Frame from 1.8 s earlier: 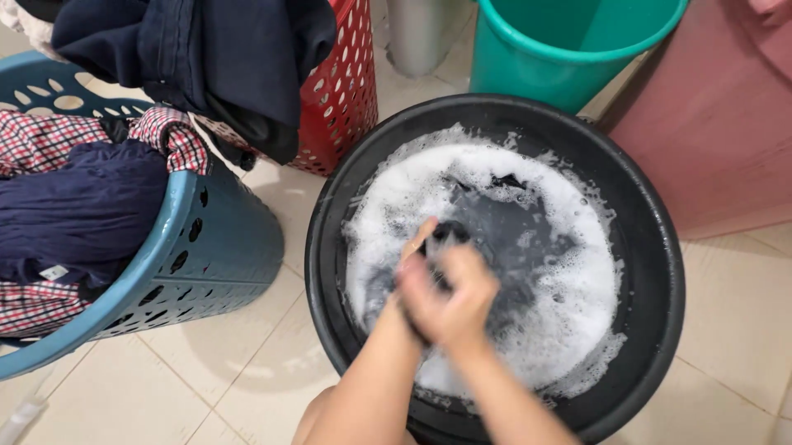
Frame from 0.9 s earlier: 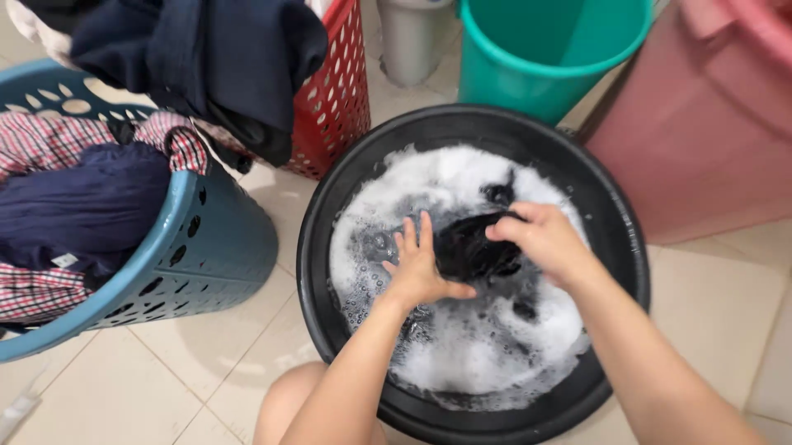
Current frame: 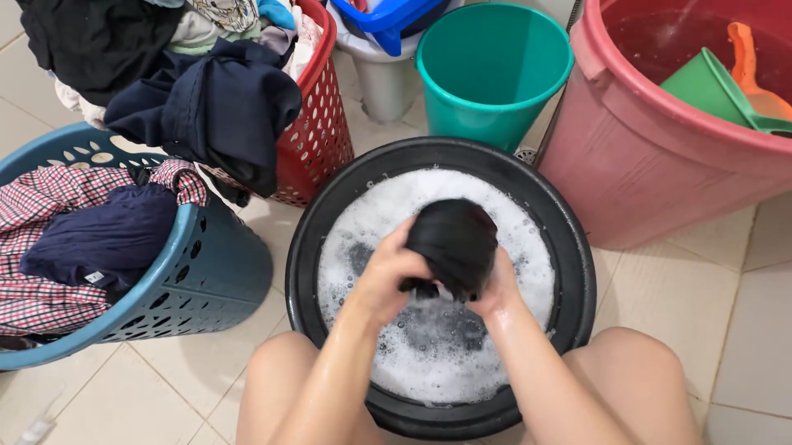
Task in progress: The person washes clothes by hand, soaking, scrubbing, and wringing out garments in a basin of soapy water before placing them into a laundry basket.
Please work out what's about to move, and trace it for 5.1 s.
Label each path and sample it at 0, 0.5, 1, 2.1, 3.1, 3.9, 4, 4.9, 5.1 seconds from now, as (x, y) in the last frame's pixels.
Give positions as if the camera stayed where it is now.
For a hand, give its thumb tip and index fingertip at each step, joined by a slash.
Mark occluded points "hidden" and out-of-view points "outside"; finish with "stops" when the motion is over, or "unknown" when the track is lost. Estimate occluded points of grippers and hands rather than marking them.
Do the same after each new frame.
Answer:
black garment: (453, 245) (426, 261) (444, 260) (349, 232) (95, 193) stops
black garment with teal print: hidden hidden hidden hidden (453, 289) (412, 271) (415, 279) (470, 202) (434, 246)
left hand: (428, 260)/(440, 226) (385, 208)/(407, 208) (395, 225)/(417, 226) (261, 201)/(289, 201) (337, 220)/(318, 196) (371, 251)/(382, 258) (377, 248)/(393, 259) (376, 163)/(367, 188) (352, 230)/(347, 239)
right hand: (478, 223)/(448, 222) (487, 256)/(442, 266) (486, 208)/(470, 223) (416, 190)/(397, 196) (491, 235)/(485, 241) (424, 249)/(437, 267) (422, 250)/(421, 261) (570, 190)/(571, 209) (518, 240)/(523, 253)

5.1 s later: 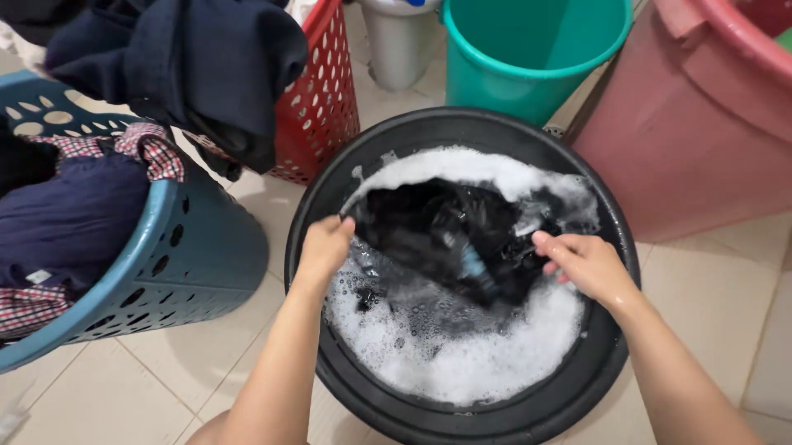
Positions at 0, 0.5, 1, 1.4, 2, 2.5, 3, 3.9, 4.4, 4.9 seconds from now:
black garment with teal print: (448, 239) (449, 238) (477, 242) (419, 267) (457, 250) (463, 261) (473, 227) (449, 261) (442, 261) (456, 310)
left hand: (351, 217)/(345, 226) (422, 221)/(448, 235) (412, 229)/(422, 238) (409, 223)/(430, 242) (425, 275)/(414, 249) (458, 247)/(462, 232) (371, 220)/(386, 231) (434, 229)/(447, 236) (413, 272)/(401, 270) (450, 229)/(463, 237)
right hand: (548, 235)/(549, 249) (438, 261)/(474, 241) (544, 213)/(579, 200) (408, 271)/(423, 259) (471, 268)/(489, 255) (415, 281)/(436, 276) (583, 209)/(587, 235) (448, 206)/(466, 224) (469, 273)/(482, 261) (459, 223)/(469, 237)

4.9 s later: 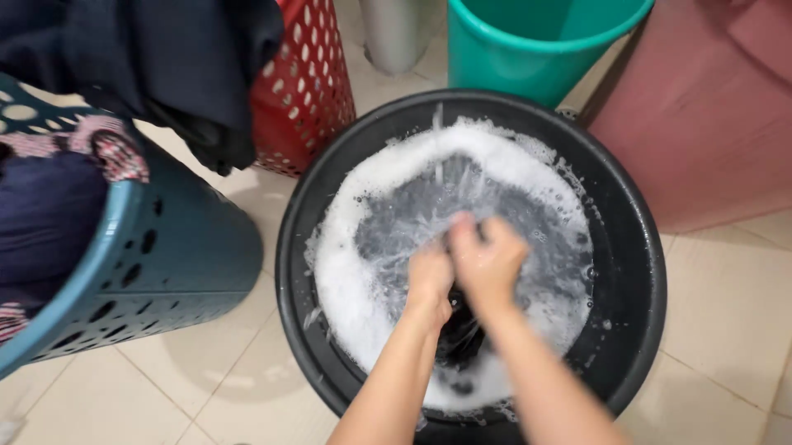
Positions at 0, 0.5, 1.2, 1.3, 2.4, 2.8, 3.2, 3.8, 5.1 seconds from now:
black garment with teal print: (459, 315) (468, 228) (426, 271) (446, 289) (483, 229) (437, 234) (499, 239) (548, 294) (508, 283)
left hand: (449, 226)/(464, 234) (399, 213)/(387, 227) (385, 213)/(388, 226) (429, 229)/(421, 234) (431, 178)/(377, 125) (442, 300)/(428, 258) (493, 303)/(425, 228) (515, 286)/(504, 241) (406, 227)/(436, 222)
right hand: (458, 221)/(470, 235) (530, 260)/(543, 262) (418, 292)/(444, 307) (398, 306)/(421, 320) (560, 182)/(572, 174) (469, 280)/(478, 265) (546, 182)/(526, 195) (588, 228)/(579, 252) (548, 205)/(543, 194)

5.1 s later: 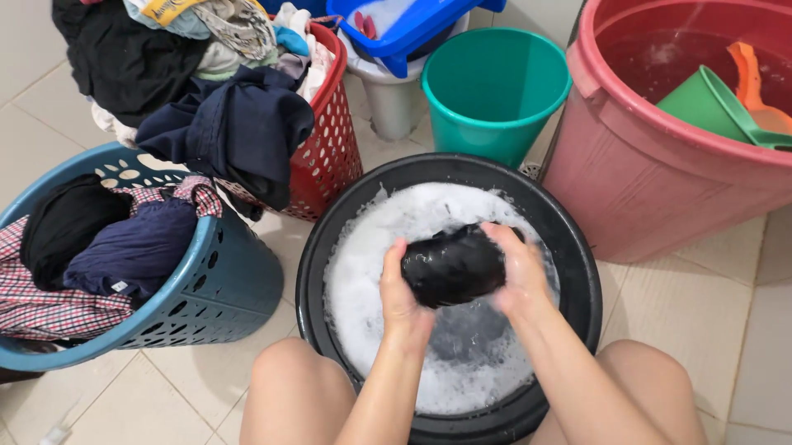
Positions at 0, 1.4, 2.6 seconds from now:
black garment with teal print: (453, 266) (450, 267) (116, 208)
left hand: (398, 240)/(419, 239) (475, 225)/(474, 241) (163, 216)/(112, 212)
right hand: (491, 227)/(491, 222) (423, 332)/(414, 328) (447, 256)/(447, 259)

